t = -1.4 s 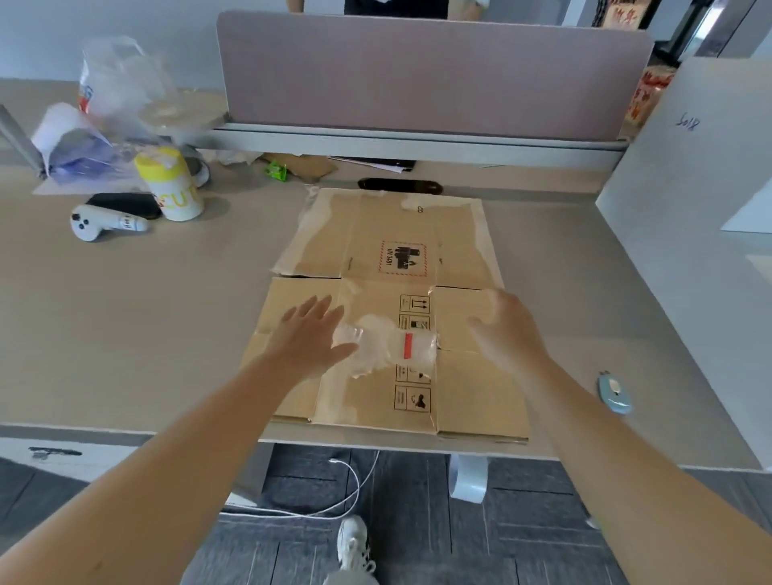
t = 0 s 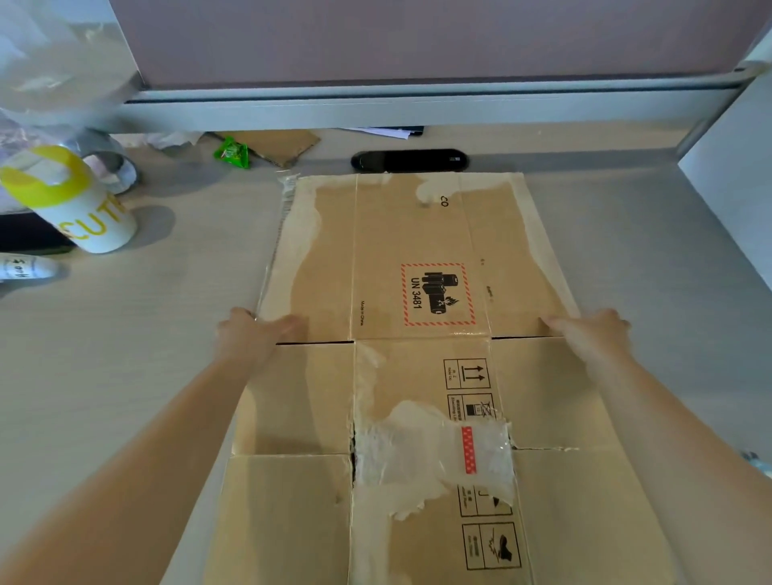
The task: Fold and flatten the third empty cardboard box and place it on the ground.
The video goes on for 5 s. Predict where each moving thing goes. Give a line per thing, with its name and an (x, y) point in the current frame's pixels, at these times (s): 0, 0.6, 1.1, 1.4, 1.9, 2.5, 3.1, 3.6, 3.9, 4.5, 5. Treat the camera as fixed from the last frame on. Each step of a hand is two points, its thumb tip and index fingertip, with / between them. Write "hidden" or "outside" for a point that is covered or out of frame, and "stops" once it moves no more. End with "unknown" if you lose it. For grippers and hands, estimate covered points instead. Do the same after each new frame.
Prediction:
flattened brown cardboard box: (425, 362) (436, 406) outside outside hidden hidden hidden hidden hidden hidden hidden
left hand: (300, 314)/(255, 321) (280, 336)/(250, 344) outside unknown
right hand: (539, 315)/(587, 320) (561, 307)/(587, 319) (501, 361)/(508, 342) outside unknown

